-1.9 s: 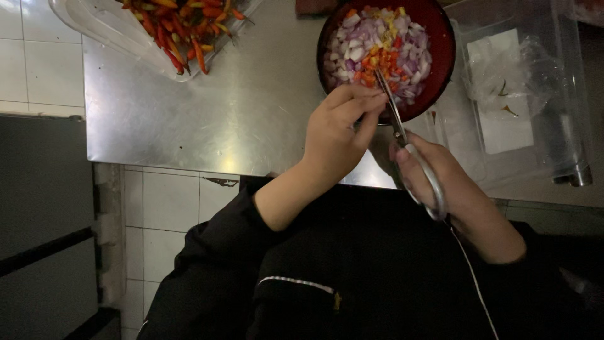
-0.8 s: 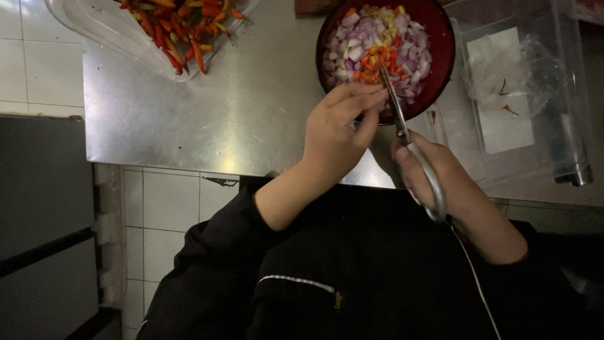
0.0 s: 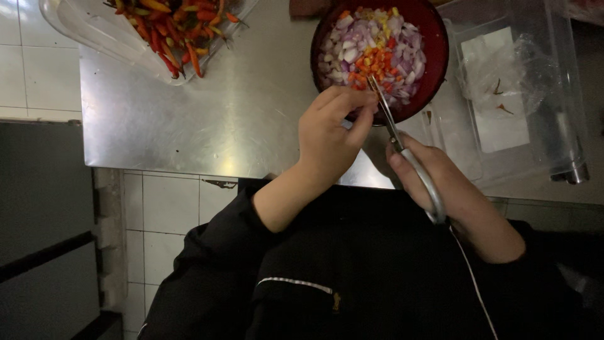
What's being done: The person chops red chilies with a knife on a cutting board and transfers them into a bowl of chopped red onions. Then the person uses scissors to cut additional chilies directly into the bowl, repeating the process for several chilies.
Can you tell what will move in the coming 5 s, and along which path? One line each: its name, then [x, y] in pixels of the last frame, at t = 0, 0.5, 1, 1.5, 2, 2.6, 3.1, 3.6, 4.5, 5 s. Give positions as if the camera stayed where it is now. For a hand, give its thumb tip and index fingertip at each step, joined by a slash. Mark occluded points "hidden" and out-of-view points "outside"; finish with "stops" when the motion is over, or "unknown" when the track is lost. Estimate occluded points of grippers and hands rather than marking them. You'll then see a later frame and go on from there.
metal scissors: [398, 145] [398, 147] [399, 146] [399, 143] [573, 136] [502, 118] [465, 126] [414, 135] [407, 146] [408, 146]
left hand: [371, 103]/[371, 97] [374, 102]/[365, 96] [369, 101]/[367, 91] [371, 99]/[361, 84] [485, 90]/[526, 42] [216, 32]/[215, 16] outside [392, 100]/[391, 80] [398, 112]/[390, 101] [396, 108]/[387, 97]
right hand: [390, 157]/[386, 158] [388, 173]/[384, 159] [395, 168]/[387, 161] [394, 157]/[389, 163] outside/[562, 126] [511, 146]/[471, 124] [447, 141]/[433, 124] [414, 160]/[391, 142] [405, 162]/[390, 155] [416, 169]/[389, 154]

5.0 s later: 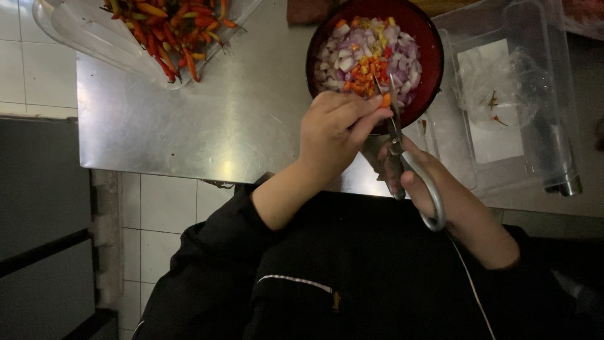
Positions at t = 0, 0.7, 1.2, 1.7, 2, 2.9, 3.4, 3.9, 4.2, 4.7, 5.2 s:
metal scissors: [397, 150] [396, 149] [396, 148] [394, 150] [394, 149] [394, 148] [507, 126] [531, 127] [493, 119] [423, 139] [404, 148]
plump orange chili: [384, 101] [381, 96] [380, 97] [380, 99] [378, 94] [373, 93] hidden hidden hidden hidden hidden
left hand: [386, 113]/[377, 101] [376, 104]/[371, 98] [376, 103]/[374, 96] [378, 107]/[376, 96] [369, 102]/[372, 92] [371, 99]/[364, 95] [426, 118]/[433, 103] [325, 54]/[321, 30] outside [327, 74]/[321, 58] [385, 120]/[387, 109]
right hand: [404, 174]/[379, 158] [400, 170]/[378, 160] [398, 154]/[380, 163] [396, 161]/[377, 160] [397, 166]/[377, 154] [392, 167]/[379, 161] [524, 142]/[499, 124] [551, 144]/[497, 132] [505, 148]/[462, 133] [425, 155]/[401, 146] [422, 172]/[379, 153]

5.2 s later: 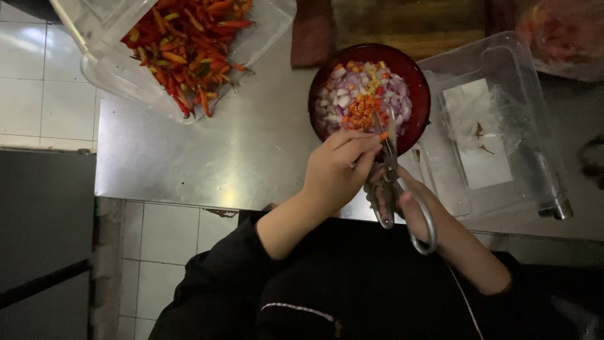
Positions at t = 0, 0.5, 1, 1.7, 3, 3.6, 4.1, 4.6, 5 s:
right hand: [409, 195]/[371, 179] [407, 199]/[372, 180] [406, 210]/[372, 186] [401, 211]/[371, 186] [390, 205]/[372, 183] [398, 207]/[367, 187] [395, 199]/[369, 184] [388, 194]/[373, 181] [395, 209]/[370, 187]

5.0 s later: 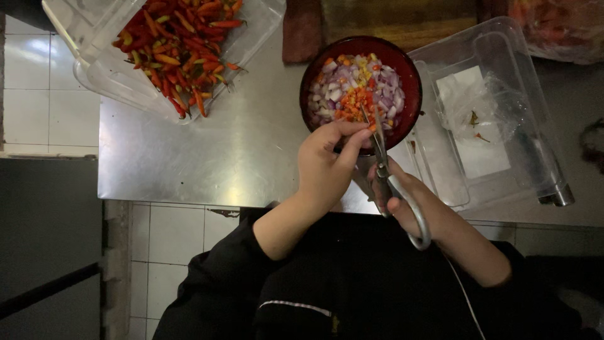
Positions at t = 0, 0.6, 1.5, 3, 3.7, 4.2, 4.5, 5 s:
metal scissors: [383, 172] [382, 172] [384, 172] [541, 161] [484, 153] [450, 158] [398, 167] [396, 174]
long red chili: hidden hidden hidden hidden hidden hidden [363, 133] [381, 142]
left hand: [364, 133]/[364, 129] [364, 133]/[362, 127] [359, 134]/[360, 129] [402, 125]/[400, 80] [243, 22]/[238, 15] [273, 62]/[274, 46] [358, 141]/[356, 126] [367, 152]/[375, 137]
right hand: [392, 201]/[368, 179] [394, 198]/[365, 181] [382, 198]/[370, 181] [562, 178]/[523, 156] [486, 173]/[454, 150] [442, 177]/[419, 163] [398, 188]/[383, 171] [406, 201]/[377, 176]

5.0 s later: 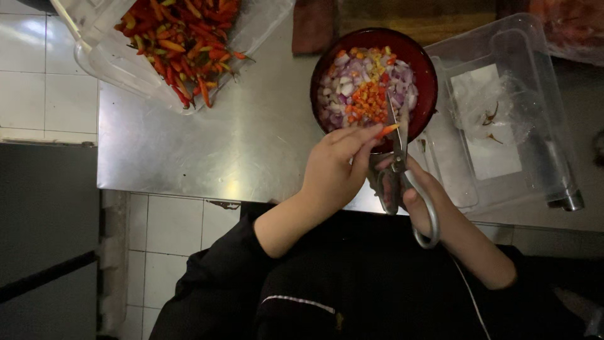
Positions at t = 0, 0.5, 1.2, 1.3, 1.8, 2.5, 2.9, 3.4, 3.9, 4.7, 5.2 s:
long red chili: [386, 131] [385, 132] [382, 128] [379, 123] [374, 122] [374, 121] [373, 124] [371, 125] stops
left hand: [371, 142]/[380, 126] [378, 144]/[379, 131] [377, 140]/[375, 126] [375, 137]/[372, 125] [371, 133]/[369, 124] [369, 132]/[367, 120] [368, 135]/[372, 123] [367, 134]/[364, 124] [366, 138]/[370, 127] [365, 132]/[361, 123] [363, 132]/[358, 123]
right hand: [409, 192]/[380, 167] [392, 194]/[380, 173] [394, 182]/[378, 176] [396, 188]/[376, 176] [394, 184]/[374, 176] [391, 193]/[374, 173] [389, 182]/[377, 180] [384, 198]/[380, 177] [379, 189]/[385, 175] [385, 190]/[379, 179] [377, 204]/[382, 178]

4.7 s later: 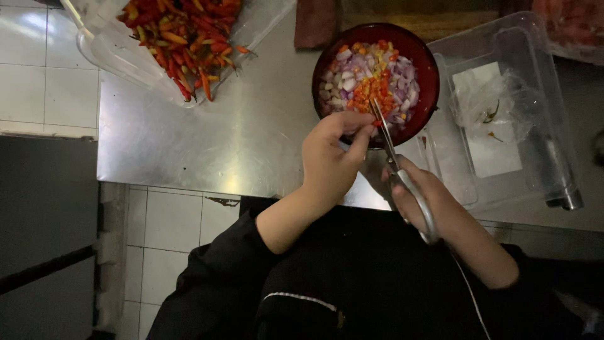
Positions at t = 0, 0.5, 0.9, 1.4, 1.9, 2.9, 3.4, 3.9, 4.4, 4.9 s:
metal scissors: [395, 168] [395, 173] [393, 173] [394, 174] [576, 160] [497, 141] [399, 170] [396, 174] stops
small orange chili: hidden hidden hidden hidden hidden hidden [372, 130] [388, 134] [386, 131] [387, 136]
left hand: [370, 130]/[366, 121] [367, 130]/[362, 121] [370, 132]/[367, 126] [370, 132]/[366, 126] [462, 133]/[483, 86] outside [366, 135]/[359, 126] [379, 144]/[378, 138] [378, 141]/[377, 135] [380, 145]/[382, 139]
right hand: [388, 189]/[382, 179] [380, 203]/[385, 177] [385, 191]/[382, 179] [394, 200]/[384, 182] [587, 192]/[543, 152] [492, 176]/[456, 148] [403, 192]/[379, 173] [401, 198]/[377, 181] [396, 200]/[379, 183] [382, 202]/[381, 181]

